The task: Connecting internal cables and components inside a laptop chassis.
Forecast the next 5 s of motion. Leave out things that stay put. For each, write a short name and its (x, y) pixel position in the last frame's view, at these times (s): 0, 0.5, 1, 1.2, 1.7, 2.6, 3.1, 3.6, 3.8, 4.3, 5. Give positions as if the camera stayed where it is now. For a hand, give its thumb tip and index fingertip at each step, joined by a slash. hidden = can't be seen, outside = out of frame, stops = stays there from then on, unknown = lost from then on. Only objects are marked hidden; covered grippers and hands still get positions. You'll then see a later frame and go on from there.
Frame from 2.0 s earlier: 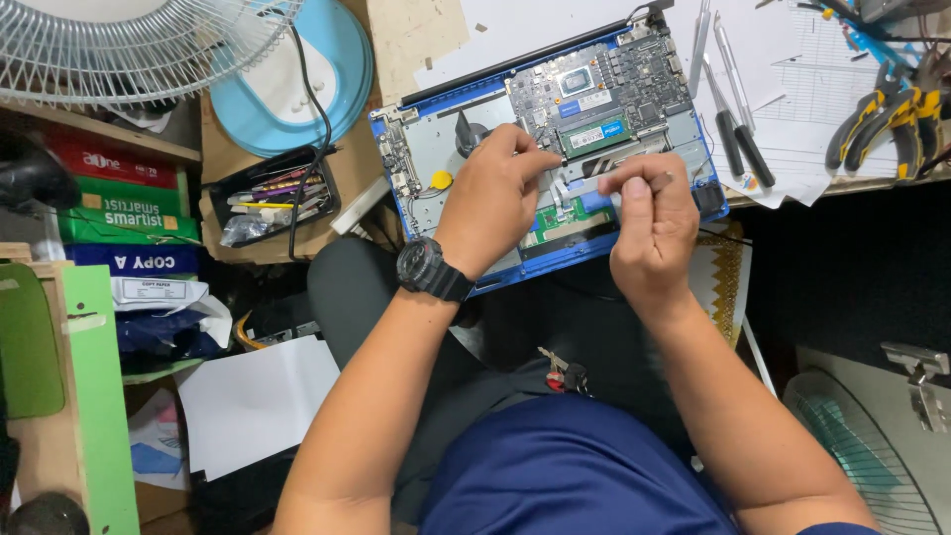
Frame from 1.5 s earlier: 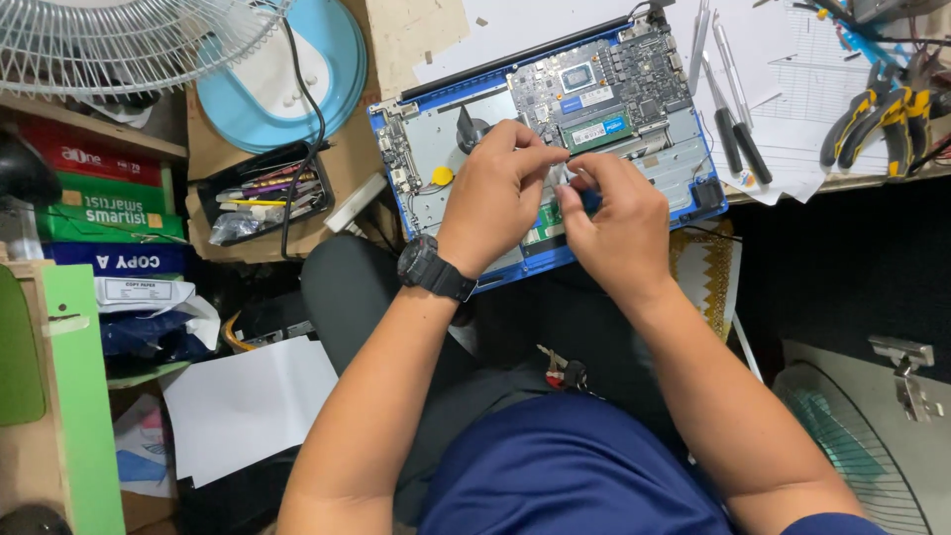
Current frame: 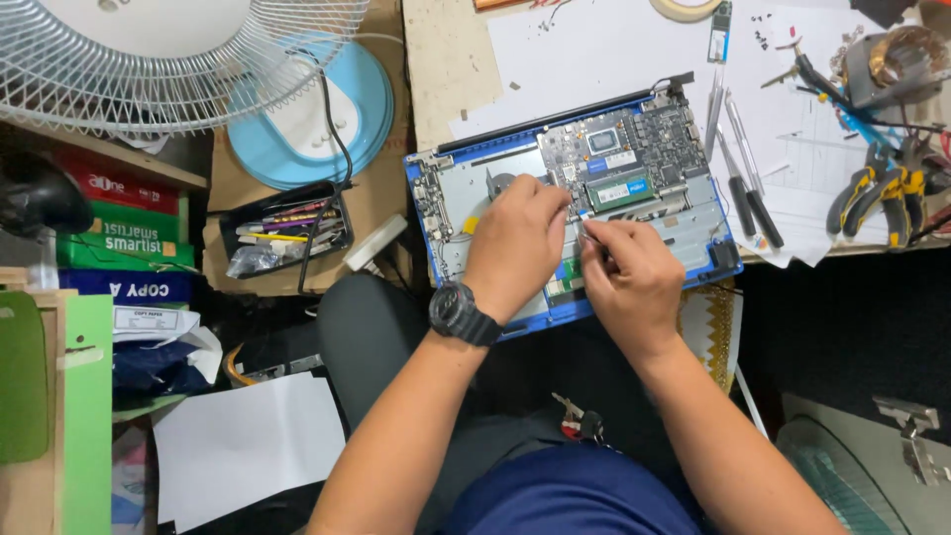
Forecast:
black tweezers: (606, 257) (603, 259) (602, 262) (603, 264) (603, 264) hidden hidden hidden hidden hidden (604, 175)
left hand: (562, 213)/(567, 203) (568, 217)/(567, 214) (572, 213)/(570, 214) (574, 215)/(572, 213) (575, 213)/(571, 213) (573, 212)/(566, 208) (572, 214)/(564, 209) (571, 213)/(563, 210) (572, 213)/(564, 208) (555, 222)/(567, 206) (549, 280)/(555, 260)

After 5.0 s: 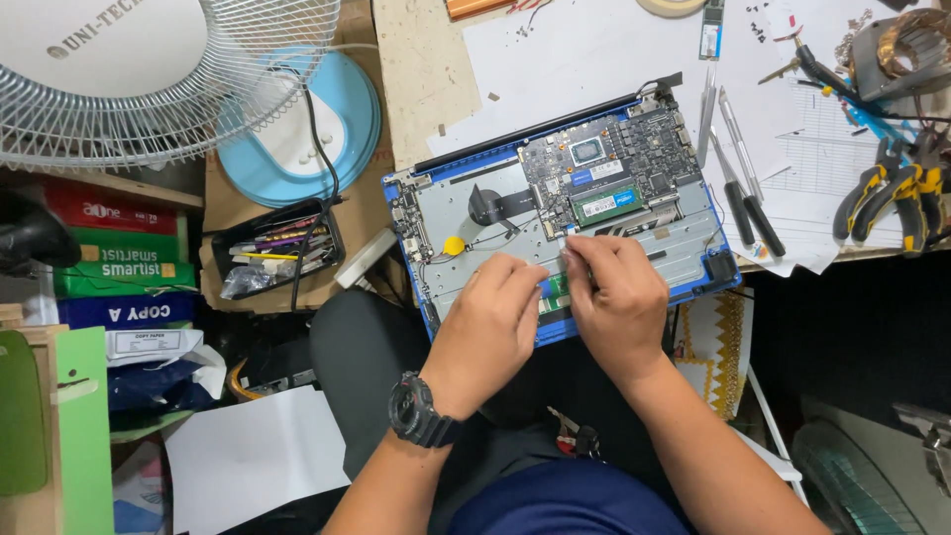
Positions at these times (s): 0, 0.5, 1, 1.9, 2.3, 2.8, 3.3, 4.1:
black tweezers: (594, 183) (595, 176) (588, 281) hidden hidden hidden hidden (595, 273)
left hand: (538, 296)/(544, 275) (539, 298)/(545, 277) (541, 295)/(549, 259) (543, 292)/(553, 251) (544, 290)/(551, 251) (542, 294)/(551, 251) (543, 291)/(550, 250) (551, 303)/(560, 267)

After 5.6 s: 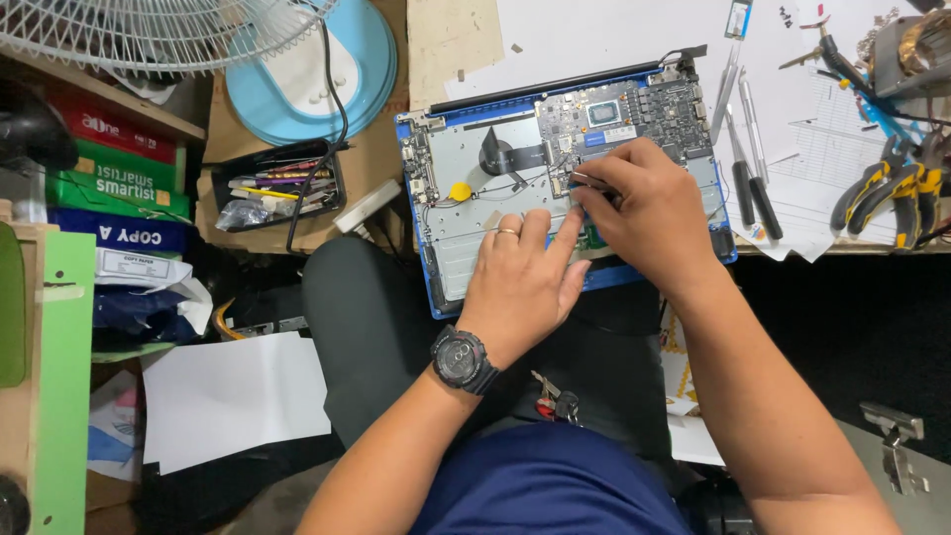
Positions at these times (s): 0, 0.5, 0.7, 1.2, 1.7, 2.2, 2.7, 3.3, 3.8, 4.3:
black tweezers: (596, 183) (597, 177) (612, 165) (598, 178) (605, 167) (592, 195) (630, 179) (629, 210) (617, 190) hidden
left hand: (583, 268)/(577, 211) (585, 263)/(575, 207) (585, 262)/(575, 204) (583, 259)/(574, 203) (585, 258)/(574, 202) (585, 258)/(571, 201) (581, 260)/(573, 202) (563, 217)/(569, 197) (572, 258)/(594, 227) (565, 265)/(591, 231)
right hand: (579, 192)/(582, 173) (578, 188)/(581, 166) (588, 181)/(590, 160) (576, 185)/(578, 166) (581, 178)/(584, 159) (602, 201)/(578, 181) (611, 190)/(603, 167) (607, 202)/(619, 182) (602, 188)/(604, 176) (594, 201)/(586, 186)

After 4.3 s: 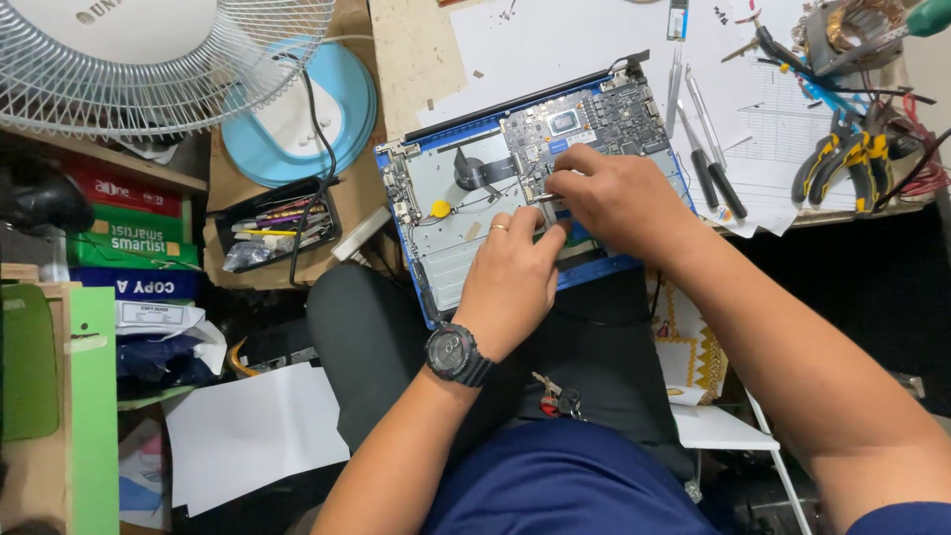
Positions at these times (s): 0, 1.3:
right hand: (566, 200)/(556, 186) (574, 211)/(578, 199)

